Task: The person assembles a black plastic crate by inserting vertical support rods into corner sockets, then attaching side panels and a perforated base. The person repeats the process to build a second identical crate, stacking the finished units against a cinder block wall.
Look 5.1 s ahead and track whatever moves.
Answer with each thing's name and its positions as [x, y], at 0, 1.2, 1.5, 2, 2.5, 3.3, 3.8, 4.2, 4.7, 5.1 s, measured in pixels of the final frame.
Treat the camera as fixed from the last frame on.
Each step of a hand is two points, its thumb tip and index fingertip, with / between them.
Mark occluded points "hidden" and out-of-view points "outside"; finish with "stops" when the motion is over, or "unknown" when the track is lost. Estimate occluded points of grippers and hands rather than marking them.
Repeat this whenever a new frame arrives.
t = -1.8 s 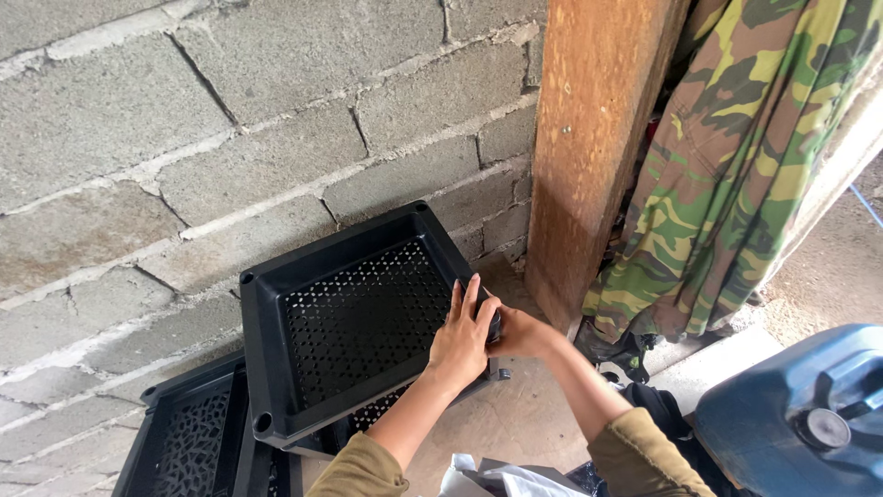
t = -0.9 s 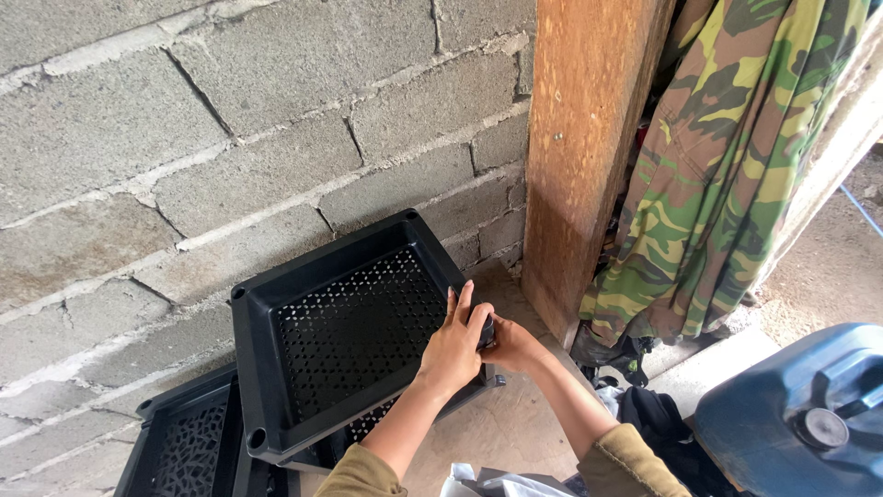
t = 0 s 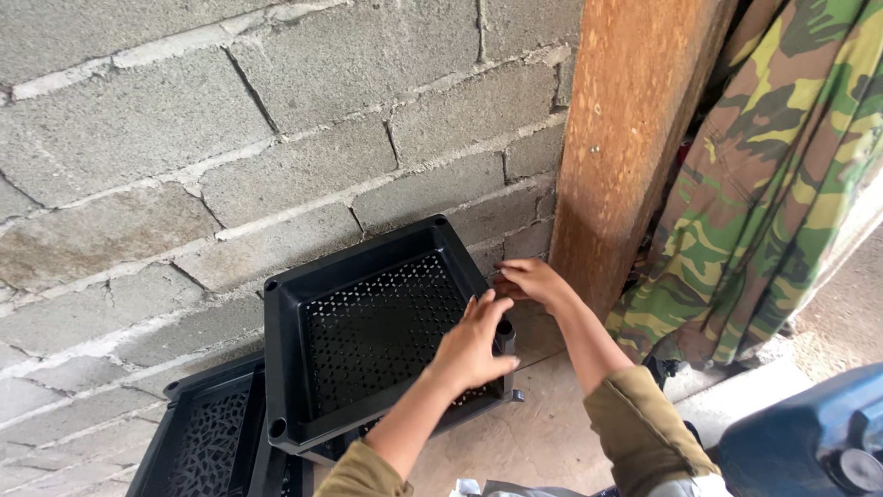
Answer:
black perforated plastic tray: [381, 331] [376, 333] [376, 331] [377, 334] [377, 337] [376, 353] [385, 341] stops
left hand: [511, 362]/[506, 302] [424, 255]/[427, 222] [418, 251]/[425, 222] [424, 252]/[428, 224] [423, 250]/[426, 223] [280, 342]/[255, 355] [284, 366]/[271, 378] [283, 362]/[273, 375] [285, 360]/[265, 358] [288, 364]/[294, 377]
right hand: [505, 271]/[496, 266] [447, 260]/[437, 241] [448, 258]/[435, 242] [447, 258]/[431, 247] [444, 255]/[432, 245] [463, 253]/[456, 259] [459, 269]/[476, 285] [466, 262]/[476, 282] [461, 265]/[472, 286] [465, 264]/[479, 274]

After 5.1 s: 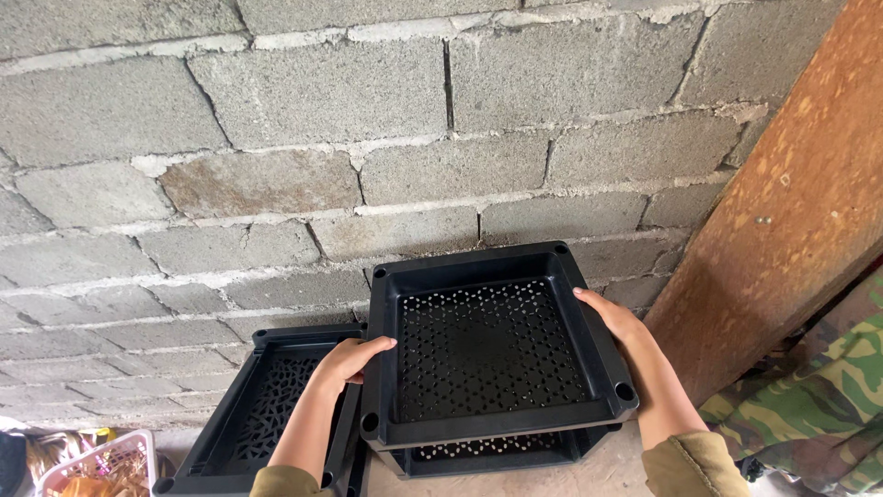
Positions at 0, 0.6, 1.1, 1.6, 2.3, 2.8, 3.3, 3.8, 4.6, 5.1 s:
black perforated plastic tray: [490, 344] [474, 330] [291, 319] [244, 361] [279, 384] [278, 391] stops
black lattice side panel: hidden hidden [362, 374] [362, 374] [362, 374] [362, 374] [362, 374] [362, 374] [416, 370] [423, 357]
left hand: [393, 342]/[388, 355] [364, 332]/[360, 341] [185, 401]/[200, 397] [205, 436]/[223, 447] [264, 428]/[279, 436] [257, 443]/[271, 472] [260, 448]/[269, 482] [278, 461]/[279, 445] [441, 450]/[421, 426] [427, 439]/[431, 430]
right hand: [578, 293]/[583, 306] [570, 268]/[578, 287] [429, 245]/[431, 221] [313, 365]/[312, 328] [328, 402]/[337, 376] [342, 426]/[342, 400] [342, 417]/[336, 393] [381, 411]/[391, 392] [406, 433]/[408, 395] [417, 425]/[419, 398]

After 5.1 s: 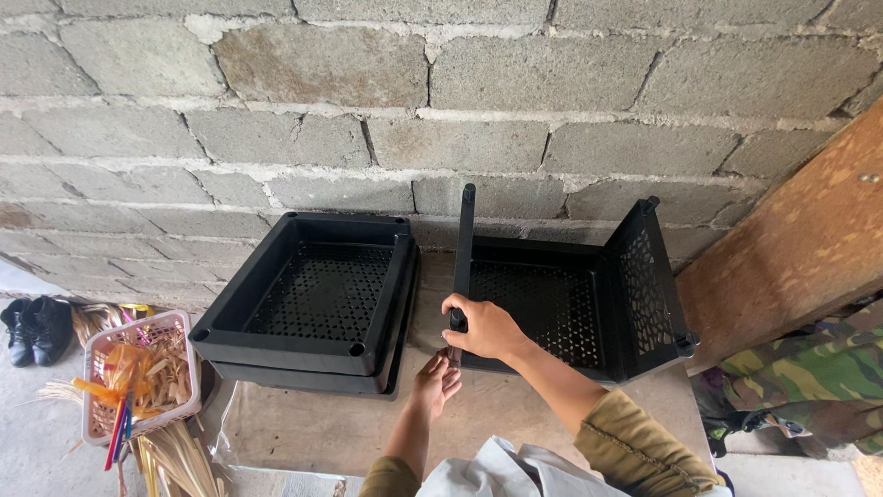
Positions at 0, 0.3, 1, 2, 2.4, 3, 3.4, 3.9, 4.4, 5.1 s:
left hand: [445, 358]/[448, 351] [446, 360]/[450, 351] [452, 362]/[447, 348] [456, 357]/[450, 349] [457, 356]/[450, 347] [459, 355]/[452, 348] [466, 362]/[455, 344] [471, 359]/[449, 355] [475, 350]/[462, 353] [468, 350]/[458, 351]
right hand: [448, 339]/[452, 315] [447, 339]/[451, 315] [447, 338]/[450, 314] [451, 336]/[452, 319] [451, 335]/[452, 317] [454, 334]/[455, 316] [453, 330]/[456, 306] [498, 296]/[489, 293] [469, 361]/[478, 360] [469, 352]/[472, 355]

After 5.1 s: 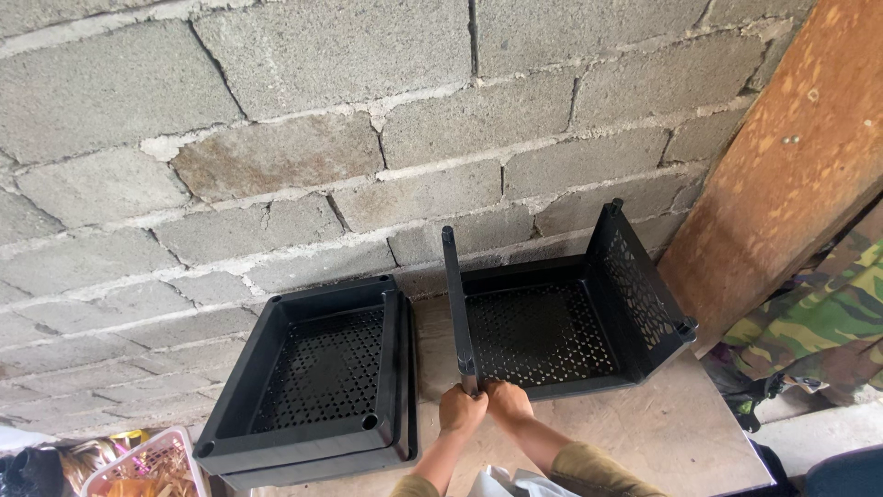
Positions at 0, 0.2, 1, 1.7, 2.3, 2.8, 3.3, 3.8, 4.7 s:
black lattice side panel: [459, 313] [460, 313] [458, 302] [460, 313] [448, 315] [336, 337] [308, 361] [324, 378] [314, 356]
left hand: [478, 391]/[468, 394] [477, 390]/[468, 394] [485, 376]/[472, 390] [494, 388]/[482, 386] [480, 399]/[470, 403] [359, 401]/[338, 404] [288, 406]/[214, 433] [299, 416]/[223, 438] [526, 329]/[512, 312]
right hand: [480, 393]/[484, 395] [480, 395]/[484, 396] [488, 406]/[490, 404] [468, 349]/[465, 350] [463, 344]/[460, 339] [393, 340]/[397, 340] [357, 354]/[368, 363] [365, 366]/[379, 375] [512, 293]/[515, 293]

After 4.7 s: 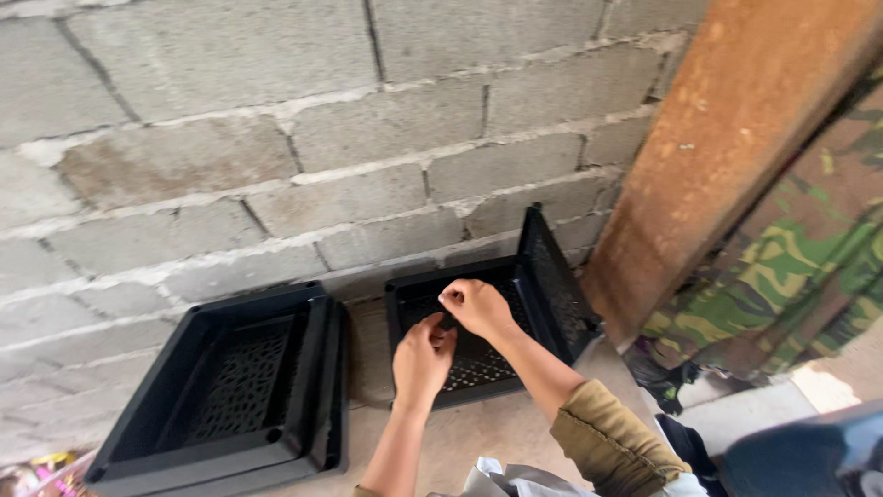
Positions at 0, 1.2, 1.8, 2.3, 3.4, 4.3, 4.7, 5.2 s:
left hand: [452, 333]/[440, 316] [555, 379]/[535, 359] [552, 379]/[537, 359] [551, 372]/[543, 366] [558, 381]/[545, 363] [562, 374]/[544, 358] [564, 376]/[541, 357] [522, 324]/[516, 316]
right hand: [441, 297]/[445, 297] [570, 323]/[576, 282] [576, 322]/[579, 279] [577, 325]/[578, 282] [583, 331]/[583, 283] [588, 333]/[588, 286] [580, 327]/[583, 284] [541, 252]/[557, 219]

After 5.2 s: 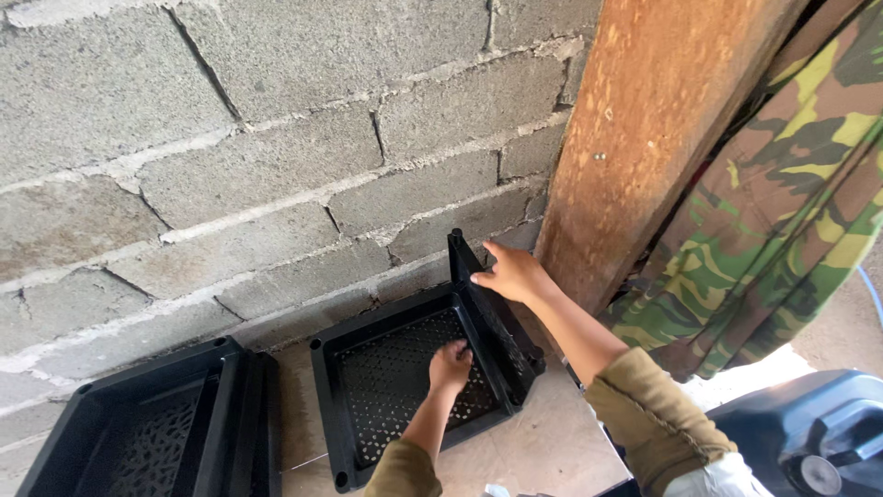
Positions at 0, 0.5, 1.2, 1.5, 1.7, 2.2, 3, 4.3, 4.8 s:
black lattice side panel: [491, 320] [496, 332] [492, 339] [490, 341] [474, 320] [460, 303] [278, 410] [126, 488] outside
left hand: [469, 351]/[463, 341] [455, 320]/[449, 294] [448, 312]/[447, 301] [446, 313]/[445, 304] [445, 315]/[440, 299] [420, 299]/[423, 300] [224, 431]/[212, 407] [97, 487]/[98, 481] [53, 467]/[44, 453]
right hand: [475, 280]/[489, 241] [454, 275]/[463, 229] [457, 269]/[462, 245] [452, 271]/[457, 246] [452, 249]/[460, 224] [461, 223]/[472, 201] [296, 291]/[331, 241] [185, 484]/[190, 456] outside/[322, 453]

